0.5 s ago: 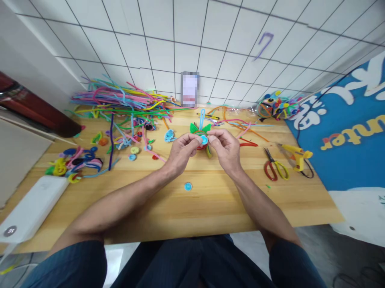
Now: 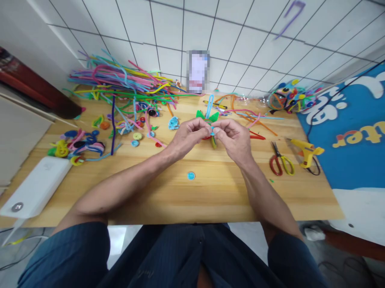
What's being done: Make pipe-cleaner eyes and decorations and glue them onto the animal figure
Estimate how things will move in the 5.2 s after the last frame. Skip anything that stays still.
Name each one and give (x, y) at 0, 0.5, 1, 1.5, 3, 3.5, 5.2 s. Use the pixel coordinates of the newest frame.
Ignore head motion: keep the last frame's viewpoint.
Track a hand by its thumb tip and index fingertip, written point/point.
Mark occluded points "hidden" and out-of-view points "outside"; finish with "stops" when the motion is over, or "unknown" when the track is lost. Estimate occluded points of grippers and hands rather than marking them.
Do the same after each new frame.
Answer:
light blue pipe-cleaner coil: (212, 130) (212, 128) (214, 133) (215, 133) (218, 141) (224, 153) (217, 155)
left hand: (213, 130)/(208, 134) (211, 128)/(206, 132) (214, 133)/(210, 136) (216, 134)/(210, 137) (220, 141)/(214, 145) (226, 154)/(217, 156) (215, 155)/(213, 157)
right hand: (212, 130)/(212, 128) (212, 131)/(213, 125) (213, 134)/(214, 133) (214, 133)/(216, 129) (217, 141)/(221, 147) (227, 150)/(226, 154) (248, 157)/(248, 155)

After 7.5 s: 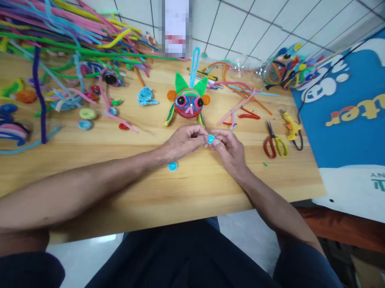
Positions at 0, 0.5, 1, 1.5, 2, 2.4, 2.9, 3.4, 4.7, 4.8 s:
yellow hot glue gun: (291, 126) (291, 126) (291, 126) (291, 126) (291, 126) (291, 126) (293, 125) (318, 108) (240, 123) (240, 123)
right hand: (213, 141)/(211, 133) (213, 142)/(211, 135) (214, 142)/(212, 134) (213, 143)/(210, 134) (216, 142)/(215, 133) (306, 142)/(309, 141) (287, 129)/(289, 134) (294, 121)/(299, 119) (239, 133)/(245, 133) (239, 133)/(246, 133)

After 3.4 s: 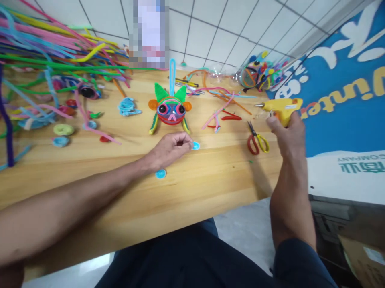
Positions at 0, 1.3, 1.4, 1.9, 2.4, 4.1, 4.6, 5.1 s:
yellow hot glue gun: (283, 107) (221, 126) (221, 126) (220, 126) (221, 127) (280, 130) (276, 133) (276, 133)
right hand: (267, 119)/(272, 117) (222, 134)/(228, 134) (222, 134)/(228, 134) (220, 134)/(224, 132) (221, 135)/(227, 134) (276, 131)/(281, 133) (197, 143)/(198, 148) (197, 142)/(198, 148)

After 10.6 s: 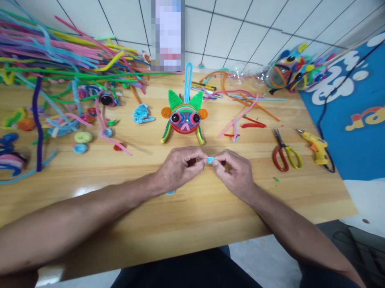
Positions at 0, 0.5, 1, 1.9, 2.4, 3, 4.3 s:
left hand: (204, 161)/(206, 167) (204, 161)/(205, 167) (205, 161)/(205, 167) (203, 162)/(205, 166) (200, 156)/(200, 161) stops
right hand: (215, 160)/(214, 167) (215, 160)/(214, 168) (215, 161)/(215, 168) (213, 159)/(212, 167) (219, 145)/(223, 157) (215, 154)/(213, 157) (214, 153)/(212, 157)

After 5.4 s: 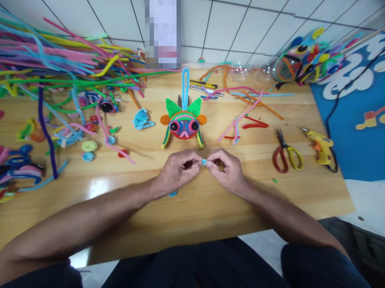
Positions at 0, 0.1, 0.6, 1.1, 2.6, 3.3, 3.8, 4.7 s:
left hand: (201, 163)/(202, 167) (201, 163)/(202, 167) (200, 163)/(202, 168) (201, 164)/(203, 168) (202, 168)/(201, 176) (201, 165)/(203, 170) stops

